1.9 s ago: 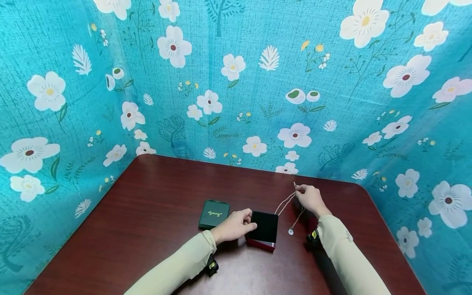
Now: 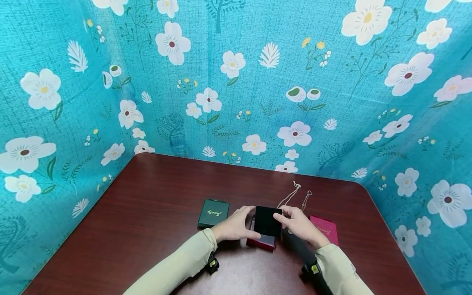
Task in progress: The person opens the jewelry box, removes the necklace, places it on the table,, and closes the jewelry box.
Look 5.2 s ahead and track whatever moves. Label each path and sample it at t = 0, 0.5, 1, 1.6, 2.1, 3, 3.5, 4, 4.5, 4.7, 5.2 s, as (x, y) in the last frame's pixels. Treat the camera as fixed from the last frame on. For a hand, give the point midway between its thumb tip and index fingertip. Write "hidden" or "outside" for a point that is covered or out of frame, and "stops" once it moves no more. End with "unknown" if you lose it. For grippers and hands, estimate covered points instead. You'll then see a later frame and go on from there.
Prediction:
black foam insert: (268, 221) (270, 222) (266, 226) (263, 228) stops
right hand: (280, 218) (283, 219) (279, 223) (275, 225) (270, 223) (270, 223) (270, 223) (271, 224) (271, 229) stops

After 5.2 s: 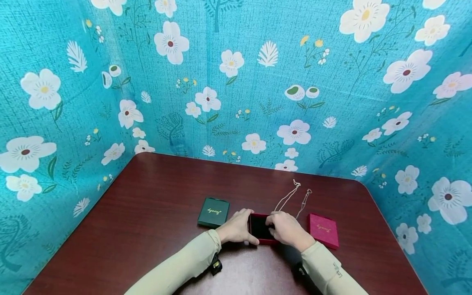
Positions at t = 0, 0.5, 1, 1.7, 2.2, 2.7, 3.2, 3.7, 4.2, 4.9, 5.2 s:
red jewelry box lid: (323, 230) (323, 230) (318, 228) (322, 230) (322, 231) (316, 227) (304, 232) (297, 228) (279, 226) (269, 224) (267, 225)
right hand: (272, 229) (277, 223) (308, 220) (330, 233) (329, 235) (324, 230) (309, 231) (304, 227) (286, 225) (276, 224) (274, 225)

